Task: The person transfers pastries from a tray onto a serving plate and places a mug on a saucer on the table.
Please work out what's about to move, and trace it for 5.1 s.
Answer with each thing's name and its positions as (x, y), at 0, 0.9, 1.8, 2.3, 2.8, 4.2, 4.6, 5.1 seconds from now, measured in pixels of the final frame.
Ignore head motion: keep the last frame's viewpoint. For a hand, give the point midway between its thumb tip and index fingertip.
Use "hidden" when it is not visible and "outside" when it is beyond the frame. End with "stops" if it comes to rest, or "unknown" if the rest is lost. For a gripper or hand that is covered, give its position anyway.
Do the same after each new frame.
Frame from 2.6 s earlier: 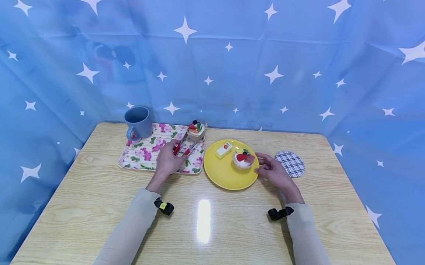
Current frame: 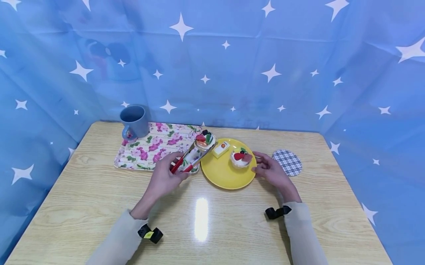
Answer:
red-handled metal tongs: (185, 162) (190, 173) (199, 182) (198, 182) (197, 181) (180, 179) (170, 176) (155, 173)
round cream pastry with mixed fruit topping: (205, 140) (212, 153) (221, 163) stops
left hand: (193, 165) (197, 177) (205, 185) (204, 185) (202, 185) (186, 183) (176, 179) (160, 176)

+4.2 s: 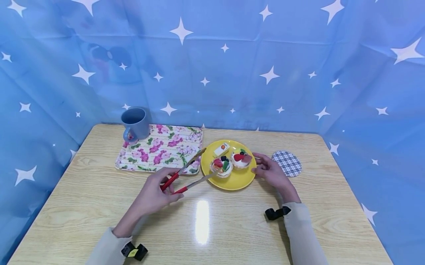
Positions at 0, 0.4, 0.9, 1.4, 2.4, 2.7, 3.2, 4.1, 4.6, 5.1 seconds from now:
red-handled metal tongs: (180, 180) (170, 177) (156, 174) (144, 176) (138, 182) stops
left hand: (187, 184) (176, 180) (160, 177) (149, 178) (141, 186) (141, 186) (139, 180) (131, 162) (130, 151) (127, 142)
right hand: (258, 161) (258, 161) (258, 162) (258, 161) (258, 161) (258, 161) (258, 161) (267, 159) (273, 158) (280, 158)

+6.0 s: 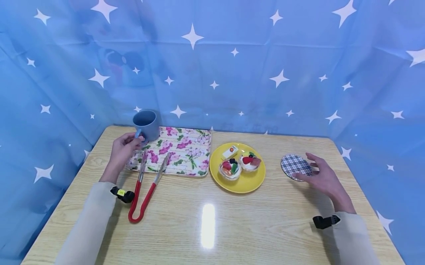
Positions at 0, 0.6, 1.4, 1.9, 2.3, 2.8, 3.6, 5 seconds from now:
blue mug: (147, 125) (147, 125) (147, 125) (146, 123) (147, 122) (152, 122) (164, 123) (195, 128)
left hand: (146, 136) (148, 135) (144, 134) (144, 131) (144, 130) (148, 131) (160, 132) (189, 139)

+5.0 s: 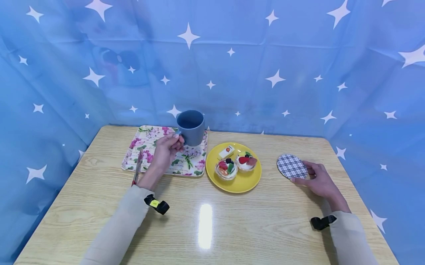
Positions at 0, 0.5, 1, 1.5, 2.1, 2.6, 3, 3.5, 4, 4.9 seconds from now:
blue mug: (191, 127) (199, 128) (209, 130) (218, 129) (228, 128) (237, 130) (246, 133) (255, 135) (263, 138) (278, 144)
left hand: (185, 139) (193, 139) (203, 140) (211, 140) (221, 138) (230, 139) (238, 141) (247, 143) (255, 144) (270, 151)

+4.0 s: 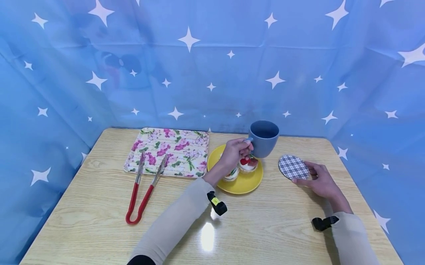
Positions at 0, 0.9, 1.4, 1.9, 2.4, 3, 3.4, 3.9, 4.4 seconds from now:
blue mug: (264, 138) (279, 145) (287, 148) (293, 150) (297, 154) (302, 157) stops
left hand: (256, 145) (271, 151) (279, 154) (286, 156) (291, 159) (295, 165) (298, 167) (299, 168) (294, 161)

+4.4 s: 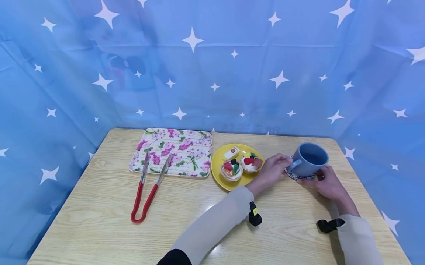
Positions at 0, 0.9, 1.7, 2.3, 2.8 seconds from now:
left hand: (298, 161) (295, 149) (258, 136) (227, 136) unknown
right hand: (307, 172) (324, 165) (335, 160) (337, 157) unknown

